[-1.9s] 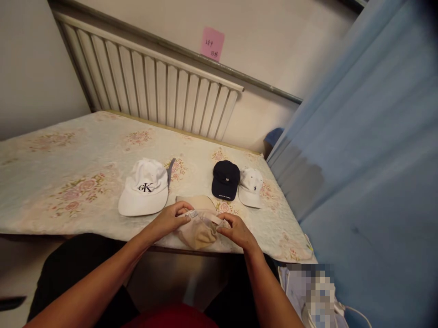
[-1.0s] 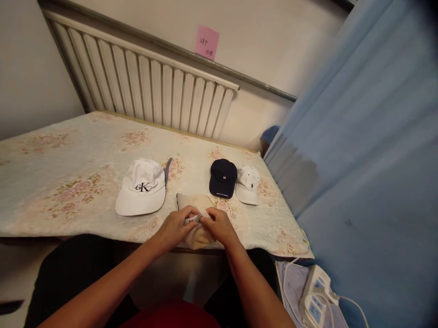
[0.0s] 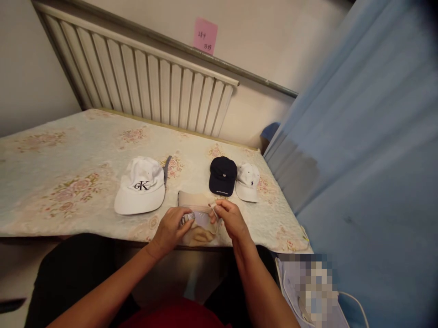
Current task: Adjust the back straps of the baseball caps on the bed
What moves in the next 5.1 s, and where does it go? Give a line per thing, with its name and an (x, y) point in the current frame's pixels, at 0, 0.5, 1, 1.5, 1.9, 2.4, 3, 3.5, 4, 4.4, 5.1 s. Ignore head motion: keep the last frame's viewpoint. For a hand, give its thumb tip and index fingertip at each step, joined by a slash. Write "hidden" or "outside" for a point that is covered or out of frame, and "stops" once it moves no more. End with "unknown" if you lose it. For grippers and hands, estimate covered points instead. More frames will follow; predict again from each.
right hand: (214, 207)/(210, 208) (210, 209)/(208, 213) (202, 214)/(203, 218) (202, 214)/(203, 219) (201, 215)/(203, 220) (200, 217)/(201, 221) (198, 216)/(198, 220) (198, 215)/(198, 219) (197, 217)/(197, 221) (197, 217)/(197, 220) (193, 219)/(195, 221)

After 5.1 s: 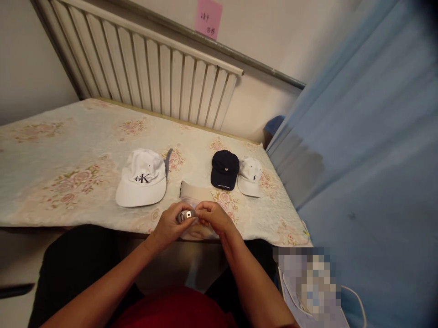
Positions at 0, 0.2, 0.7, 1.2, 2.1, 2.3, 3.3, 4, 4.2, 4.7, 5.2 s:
left hand: (192, 216)/(192, 213) (191, 216)/(191, 212) (191, 217)/(191, 211) (193, 217)/(192, 211) (190, 208)/(184, 217) (187, 208)/(182, 216) (189, 217)/(191, 214) (190, 217)/(194, 215) (190, 218)/(193, 216) (199, 215)/(195, 222) (197, 215)/(201, 217)
right hand: (195, 213)/(197, 215) (197, 213)/(195, 213) (198, 213)/(197, 207) (194, 215)/(191, 208) (196, 217)/(191, 210) (197, 217)/(192, 211) (199, 217)/(198, 216) (198, 223)/(199, 217) (199, 218)/(201, 217) (199, 224)/(198, 226) (203, 221)/(202, 224)

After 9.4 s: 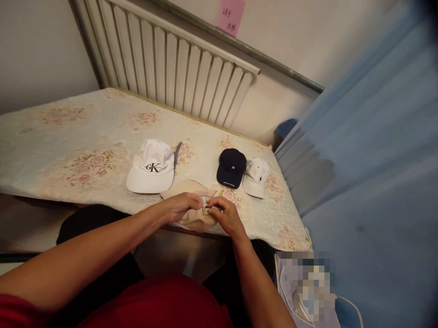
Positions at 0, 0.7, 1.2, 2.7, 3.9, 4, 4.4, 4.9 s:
left hand: (203, 210)/(201, 206) (202, 210)/(201, 208) (203, 211)/(201, 207) (203, 209)/(200, 206) (196, 218)/(197, 210) (199, 213)/(200, 208) (199, 206)/(196, 204) (200, 202)/(194, 205)
right hand: (210, 209)/(208, 208) (209, 209)/(206, 210) (208, 210)/(206, 211) (209, 215)/(205, 207) stops

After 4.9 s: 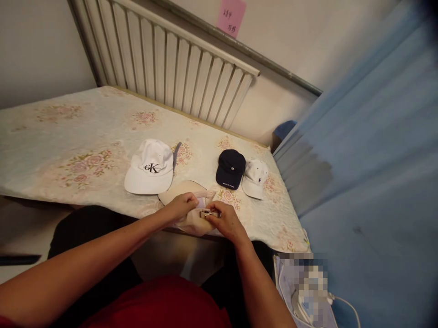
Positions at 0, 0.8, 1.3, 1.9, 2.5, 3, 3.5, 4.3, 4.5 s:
left hand: (200, 203)/(195, 206) (194, 216)/(195, 218) (204, 214)/(204, 218) (199, 219)/(199, 221) (199, 220)/(202, 220) (198, 220)/(202, 219) (197, 223)/(211, 218) (202, 222)/(211, 219) (203, 221)/(211, 218)

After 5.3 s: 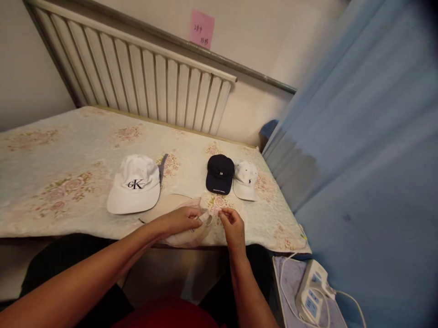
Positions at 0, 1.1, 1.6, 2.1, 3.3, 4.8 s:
beige baseball cap: (179, 221) (199, 196) (202, 189) (206, 188) (205, 189) (199, 190)
left hand: (202, 225)/(203, 227) (205, 182)/(203, 182) (204, 183)/(202, 175) (192, 191)/(196, 189) (177, 182)/(189, 178) (192, 210)/(191, 212)
right hand: (220, 214)/(222, 211) (179, 241)/(176, 224) (210, 203)/(207, 189) (221, 194)/(211, 185) (226, 194)/(221, 186) (223, 193)/(212, 186)

